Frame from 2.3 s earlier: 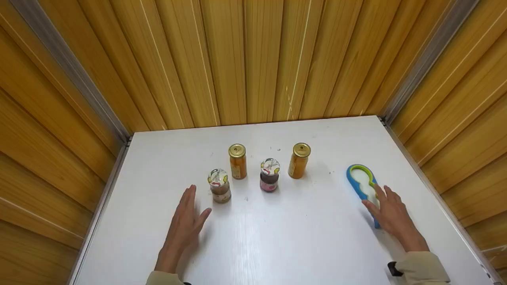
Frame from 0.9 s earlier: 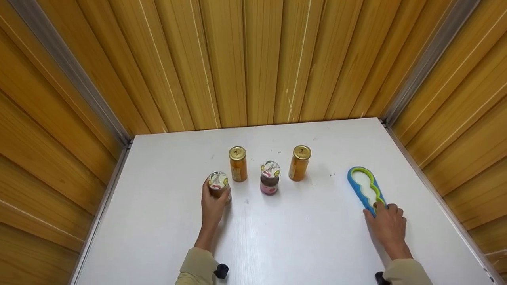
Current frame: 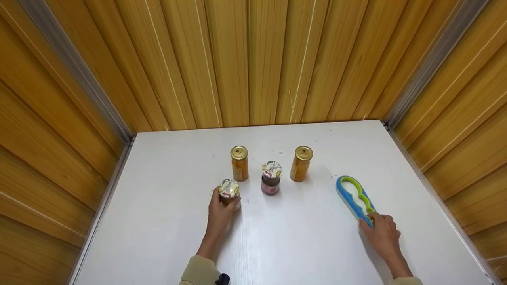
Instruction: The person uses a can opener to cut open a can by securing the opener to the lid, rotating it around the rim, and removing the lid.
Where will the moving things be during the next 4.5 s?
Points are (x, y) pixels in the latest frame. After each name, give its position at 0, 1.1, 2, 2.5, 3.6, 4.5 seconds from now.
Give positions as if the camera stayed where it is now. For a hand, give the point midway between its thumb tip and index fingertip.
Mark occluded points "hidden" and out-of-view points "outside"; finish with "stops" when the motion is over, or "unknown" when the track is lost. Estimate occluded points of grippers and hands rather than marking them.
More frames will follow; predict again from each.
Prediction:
blue and green jar opener: (357, 202) (331, 192) (280, 214) (280, 215) (277, 216) (275, 216)
short glass jar with yellowish contents: (230, 199) (262, 219) (274, 227) hidden hidden hidden
white patterned jar lid: (229, 188) (263, 209) (276, 215) stops
left hand: (236, 193) (270, 215) (283, 221) stops
right hand: (370, 221) (343, 213) (297, 233) (296, 236) (297, 224) (300, 226)

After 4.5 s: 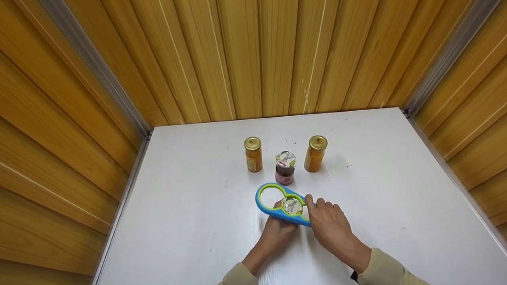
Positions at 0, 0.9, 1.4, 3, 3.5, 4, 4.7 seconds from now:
blue and green jar opener: (290, 206) (289, 208) (290, 207) (284, 210) (282, 228) (293, 218) (309, 209)
short glass jar with yellowish contents: hidden hidden hidden hidden hidden (278, 233) (258, 229)
white patterned jar lid: (292, 206) (291, 207) (291, 207) (286, 208) (285, 225) (295, 218) (311, 209)
right hand: (315, 215) (314, 218) (315, 217) (303, 204) (299, 222) (310, 216) (326, 213)

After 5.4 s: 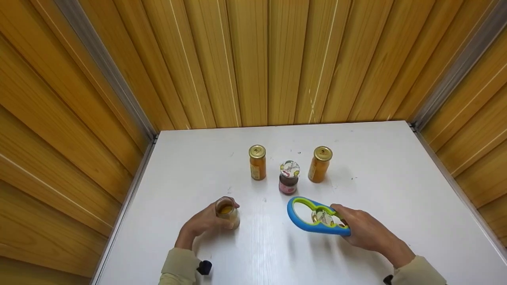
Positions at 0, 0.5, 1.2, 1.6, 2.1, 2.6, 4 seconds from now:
short glass jar with yellowish contents: (228, 214) (212, 193) (206, 173) (206, 169) (206, 168) (205, 169) (207, 176)
left hand: (239, 219) (221, 193) (214, 171) (215, 167) (214, 167) (212, 168) (235, 196)

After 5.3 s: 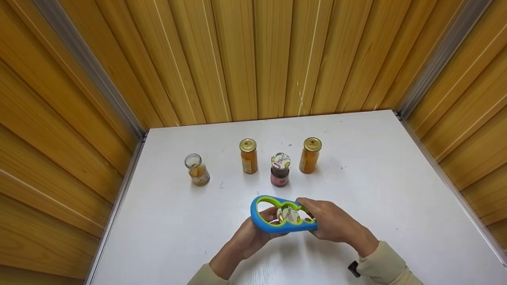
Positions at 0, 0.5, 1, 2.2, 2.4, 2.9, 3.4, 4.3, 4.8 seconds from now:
blue and green jar opener: (286, 215) (283, 221) (282, 224) (283, 221) (286, 218) (292, 215) (300, 213) (314, 210) (318, 210)
white patterned jar lid: (288, 215) (286, 221) (284, 223) (277, 221) (271, 223) (256, 228) (229, 217) (195, 204) (195, 204)
left hand: (283, 211) (285, 215) (287, 217) (280, 216) (276, 217) (262, 223) (235, 213) (203, 204) (201, 203)
right hand: (303, 218) (300, 223) (299, 226) (299, 222) (302, 221) (309, 219) (317, 218) (332, 216) (335, 217)

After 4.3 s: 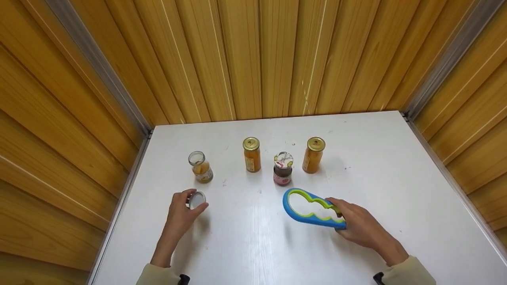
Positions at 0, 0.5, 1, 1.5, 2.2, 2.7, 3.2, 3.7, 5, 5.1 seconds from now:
blue and green jar opener: (316, 210) (320, 210) (319, 211) (320, 212) (322, 211) (325, 212) (326, 211) (326, 209) stops
left hand: (205, 201) (204, 200) (206, 198) (206, 199) (206, 199) (204, 199) (207, 194) (233, 174) (255, 149) (256, 149)
right hand: (334, 216) (337, 217) (337, 219) (338, 220) (340, 219) (342, 219) (344, 219) stops

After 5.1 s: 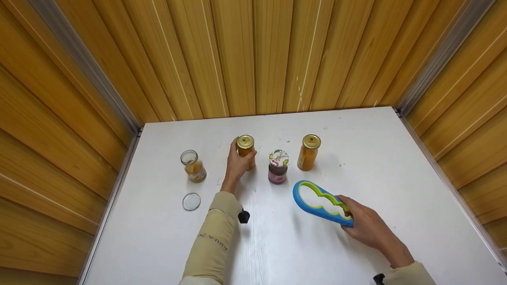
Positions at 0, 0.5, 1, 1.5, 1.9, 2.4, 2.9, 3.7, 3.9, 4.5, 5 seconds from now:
blue and green jar opener: (325, 204) (323, 204) (322, 205) (315, 202) (311, 199) (300, 193) (285, 195) (277, 200) stops
tall orange jar with gold lid: (246, 152) (246, 153) (245, 161) (245, 178) (244, 189) (257, 205) (270, 206) (279, 203) stops
left hand: (250, 147) (253, 147) (252, 156) (252, 174) (252, 185) (266, 200) (280, 202) (288, 205) stops
right hand: (342, 214) (341, 213) (339, 214) (333, 210) (329, 208) (320, 203) (306, 205) (300, 208) (301, 208) (303, 213) (304, 218)

